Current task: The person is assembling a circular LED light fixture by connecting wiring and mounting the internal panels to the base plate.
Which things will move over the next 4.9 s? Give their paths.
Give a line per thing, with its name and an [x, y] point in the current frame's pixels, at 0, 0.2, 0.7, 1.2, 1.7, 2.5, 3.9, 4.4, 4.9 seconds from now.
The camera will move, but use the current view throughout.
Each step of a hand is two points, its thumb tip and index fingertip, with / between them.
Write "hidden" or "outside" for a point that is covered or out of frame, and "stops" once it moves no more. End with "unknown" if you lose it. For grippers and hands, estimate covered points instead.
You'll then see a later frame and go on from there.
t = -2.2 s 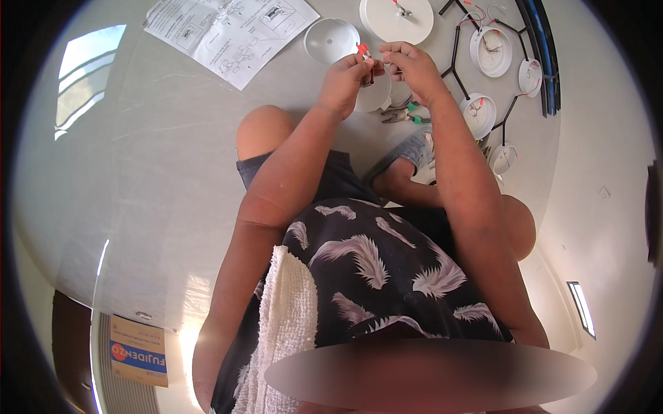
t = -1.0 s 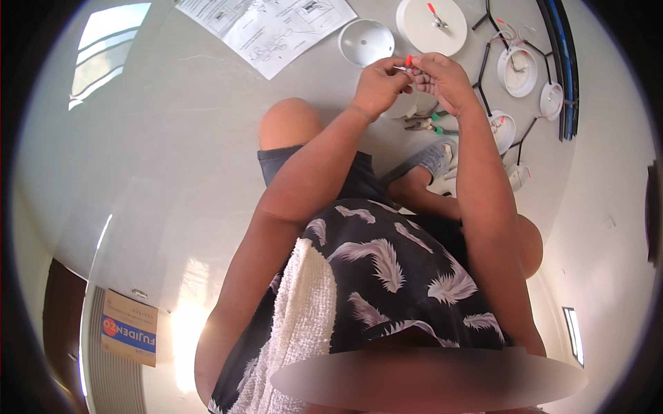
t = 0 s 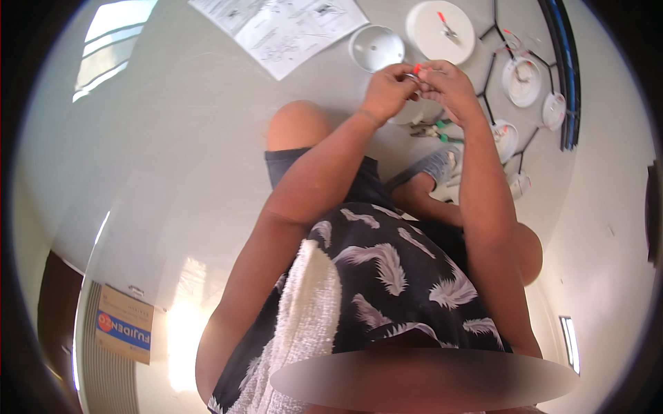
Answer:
small white round base with metal stem and wires: [408, 107] [408, 106] [403, 103] [407, 107] [408, 109] [408, 108] [402, 103] [398, 102] [395, 102]
right hand: [424, 73]/[421, 66] [418, 75]/[421, 66] [417, 75]/[421, 61] [425, 79]/[423, 60] [426, 68]/[421, 68] [431, 71]/[424, 68] [392, 28]/[391, 22] [349, 19]/[361, 6] [343, 19]/[364, 1]

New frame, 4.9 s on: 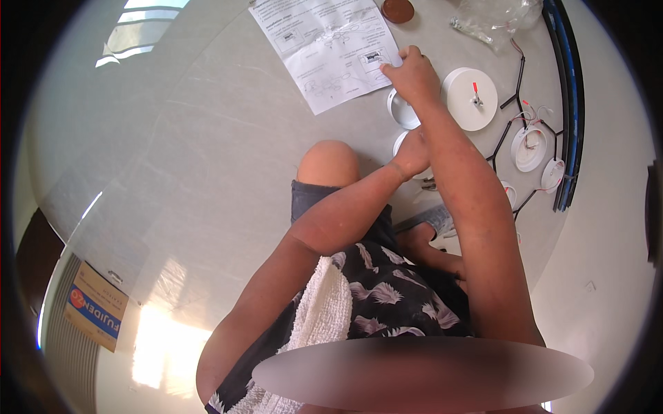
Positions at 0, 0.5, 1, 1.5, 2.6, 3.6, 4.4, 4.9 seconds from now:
white paper instruction sheet: [326, 46] [323, 45] [323, 44] [330, 32] [289, 54] [306, 58] [315, 66] [315, 66]
left hand: [448, 140]/[440, 133] [450, 147]/[444, 139] [451, 150]/[445, 140] [450, 149]/[443, 139] [457, 152]/[451, 135] [452, 146]/[451, 131] [444, 156]/[440, 130] [254, 128]/[217, 133]
right hand: [384, 67]/[406, 54] [376, 68]/[405, 54] [376, 67]/[406, 52] [384, 57]/[393, 49] [359, 73]/[344, 58] [376, 92]/[365, 76] [533, 249]/[538, 228] [459, 248]/[453, 236]

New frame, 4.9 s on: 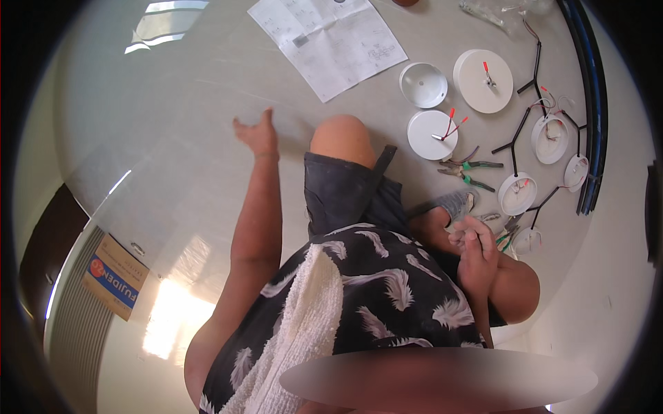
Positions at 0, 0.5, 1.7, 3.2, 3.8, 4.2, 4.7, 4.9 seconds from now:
right hand: [470, 232]/[464, 220] [444, 216]/[445, 201] [433, 210]/[433, 192] stops

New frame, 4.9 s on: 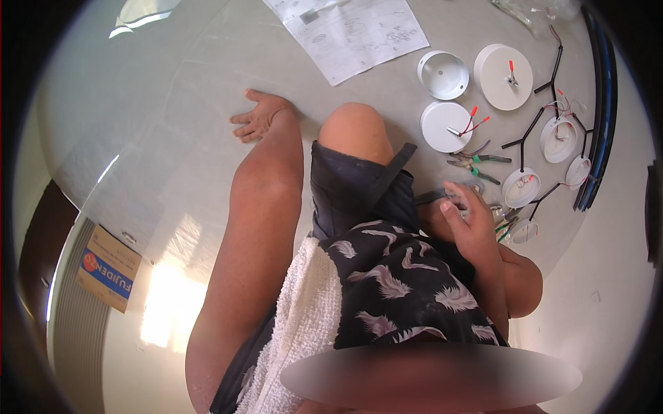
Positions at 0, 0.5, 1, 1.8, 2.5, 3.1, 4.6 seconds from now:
right hand: [449, 205]/[450, 184] [450, 207]/[452, 185] [559, 254]/[560, 239] [518, 182]/[516, 173] [505, 83]/[516, 72] [504, 78]/[509, 74] [520, 75]/[513, 70]

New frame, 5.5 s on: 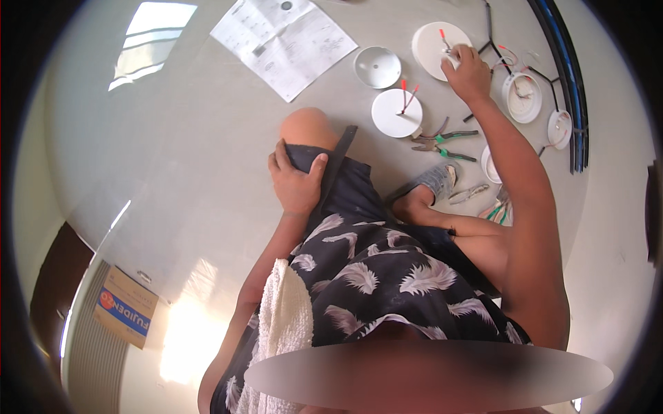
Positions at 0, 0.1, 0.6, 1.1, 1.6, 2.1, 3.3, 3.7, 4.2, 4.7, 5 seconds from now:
small white round base with metal stem and wires: [397, 113] [397, 113] [396, 113] [400, 114] [394, 116] [398, 117] [397, 96] [387, 71] [385, 64] [360, 78] [365, 83]
left hand: [324, 156]/[279, 140] [326, 156]/[281, 140] [327, 157]/[283, 139] [328, 156]/[284, 140] [325, 156]/[281, 139] [327, 156]/[282, 139] [342, 151]/[312, 128] [366, 108]/[342, 90] [351, 91]/[358, 80] [301, 79]/[359, 70] [304, 67]/[379, 56]
right hand: [445, 63]/[453, 55] [435, 88]/[440, 75] [403, 120]/[407, 99] [401, 118]/[407, 109] [397, 112]/[402, 106] [404, 105]/[400, 107] [411, 82]/[389, 88] [411, 58]/[375, 56] [407, 54]/[378, 52] [375, 68]/[378, 62] [379, 81]/[385, 71]

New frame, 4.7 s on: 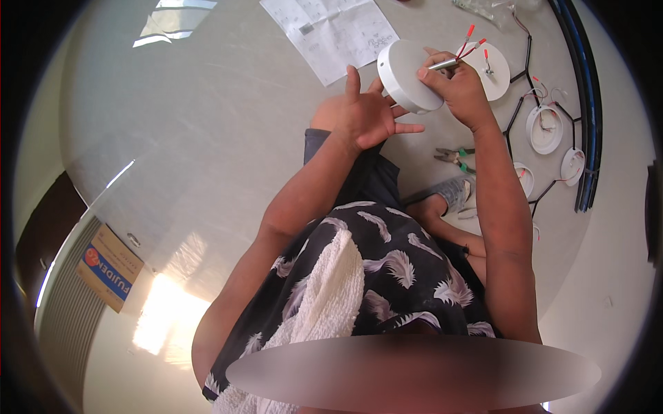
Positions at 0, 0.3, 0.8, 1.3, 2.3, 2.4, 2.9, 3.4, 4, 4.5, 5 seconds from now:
small white round base with metal stem and wires: [411, 77] [416, 83] [422, 75] [424, 73] [428, 74] [426, 74] [424, 73] [426, 74] stops
large white round LED lamp head: [484, 71] [484, 71] [484, 71] [484, 71] [486, 75] [484, 75] [514, 63] [523, 84] [531, 85] [534, 80] [523, 62]
left hand: [349, 65]/[401, 71] [354, 54]/[425, 62] [380, 45]/[431, 54] [391, 47]/[431, 55] [399, 50]/[434, 54] [400, 49]/[434, 54] [396, 49]/[431, 54] [397, 50]/[433, 55] [399, 52]/[433, 56] [406, 51]/[438, 56] [404, 51]/[435, 58]
right hand: [422, 71]/[424, 67] [423, 85]/[429, 76] [425, 81]/[433, 69] [438, 79]/[447, 63] [488, 76]/[496, 76] [489, 76]/[497, 77] [529, 76]/[517, 61] [533, 91]/[517, 65] [528, 88]/[521, 61] [545, 89]/[530, 61] [540, 79]/[521, 51]

